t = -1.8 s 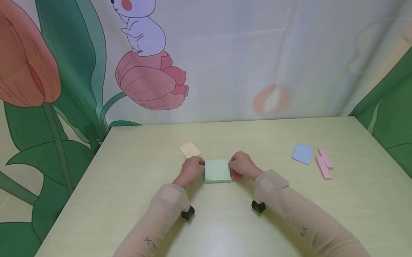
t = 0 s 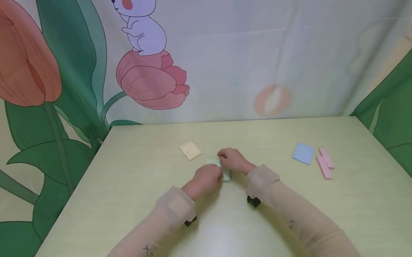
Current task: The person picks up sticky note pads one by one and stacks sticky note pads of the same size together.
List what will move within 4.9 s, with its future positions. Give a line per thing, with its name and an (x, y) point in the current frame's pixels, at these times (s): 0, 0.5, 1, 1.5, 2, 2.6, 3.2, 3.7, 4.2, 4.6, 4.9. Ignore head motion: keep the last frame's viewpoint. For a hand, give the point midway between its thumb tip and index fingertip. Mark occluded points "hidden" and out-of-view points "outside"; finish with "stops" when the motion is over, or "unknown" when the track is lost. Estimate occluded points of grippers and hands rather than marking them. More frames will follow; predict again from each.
left hand: (211, 174) (209, 173) (210, 174) (199, 160) (201, 161) (201, 161) (200, 162) (200, 167) (199, 168) (199, 165) (201, 164)
right hand: (213, 152) (212, 154) (214, 153) (227, 156) (223, 159) (223, 160) (230, 168) (243, 170) (254, 161) (264, 153) (272, 149)

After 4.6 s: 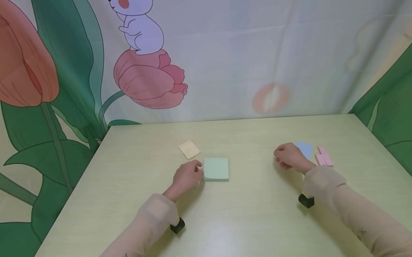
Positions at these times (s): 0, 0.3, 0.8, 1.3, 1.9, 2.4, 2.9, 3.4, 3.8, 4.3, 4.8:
blue sticky note pad: (304, 151) (304, 151) (304, 151) (304, 151) (300, 151) (301, 152) (300, 154) (296, 157) (295, 157) (295, 158) (292, 158)
left hand: (198, 164) (199, 163) (203, 163) (203, 163) (201, 163) (201, 164) (201, 164) (201, 165) (203, 164) (216, 162) (222, 164)
right hand: (263, 151) (270, 147) (278, 142) (281, 143) (282, 145) (282, 146) (283, 148) (282, 149) (283, 147) (288, 149) (284, 151)

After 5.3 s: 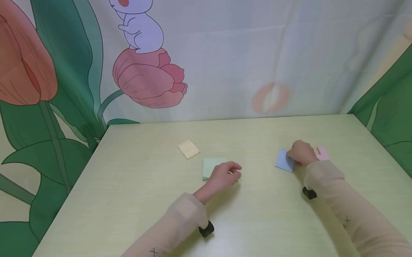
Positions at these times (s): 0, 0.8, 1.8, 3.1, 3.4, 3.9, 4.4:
blue sticky note pad: (286, 161) (275, 165) (269, 168) (260, 171) (258, 172) stops
left hand: (232, 167) (241, 169) (247, 165) (242, 169) (241, 169) stops
right hand: (278, 152) (267, 155) (266, 156) (256, 165) stops

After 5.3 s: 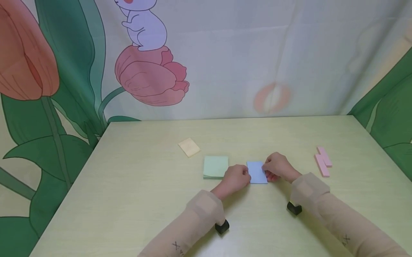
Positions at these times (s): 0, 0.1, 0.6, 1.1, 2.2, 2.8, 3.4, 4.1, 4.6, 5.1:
pale yellow sticky note pad: (189, 147) (189, 147) (189, 147) (189, 147) (190, 147) (191, 146) (194, 147) (203, 146) (207, 146) (207, 146)
left hand: (239, 172) (239, 168) (225, 160) (202, 151) (185, 154) (185, 153) (187, 152) (194, 150) (197, 149) (193, 150)

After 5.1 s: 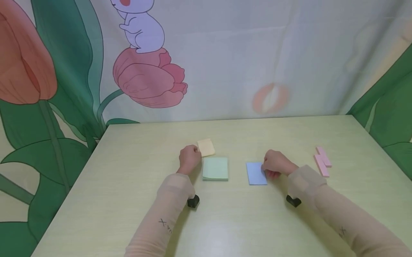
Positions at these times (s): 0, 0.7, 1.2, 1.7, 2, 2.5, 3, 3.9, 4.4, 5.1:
pale yellow sticky note pad: (206, 147) (207, 147) (207, 148) (210, 147) (213, 147) (219, 148) (226, 148) (236, 151) stops
left hand: (192, 151) (193, 151) (196, 148) (199, 147) (202, 147) (207, 147) (212, 148) (220, 150) (218, 145) (222, 145)
right hand: (254, 165) (226, 144) (212, 142) (211, 143) (214, 142) (219, 142) (224, 143) (233, 147) (238, 144) (238, 141)

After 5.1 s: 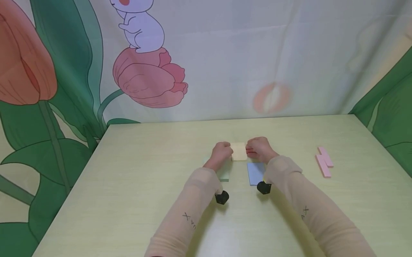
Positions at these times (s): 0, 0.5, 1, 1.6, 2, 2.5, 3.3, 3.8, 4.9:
pale yellow sticky note pad: (238, 151) (240, 151) (239, 151) (238, 152) (239, 151) (241, 149) (252, 150) (257, 161) (258, 172)
left hand: (223, 145) (227, 153) (236, 173) (241, 174) (240, 174) (240, 174) (239, 177) stops
right hand: (239, 141) (239, 139) (229, 145) (228, 150) (230, 150) (232, 146) (241, 147) (244, 156) (242, 164)

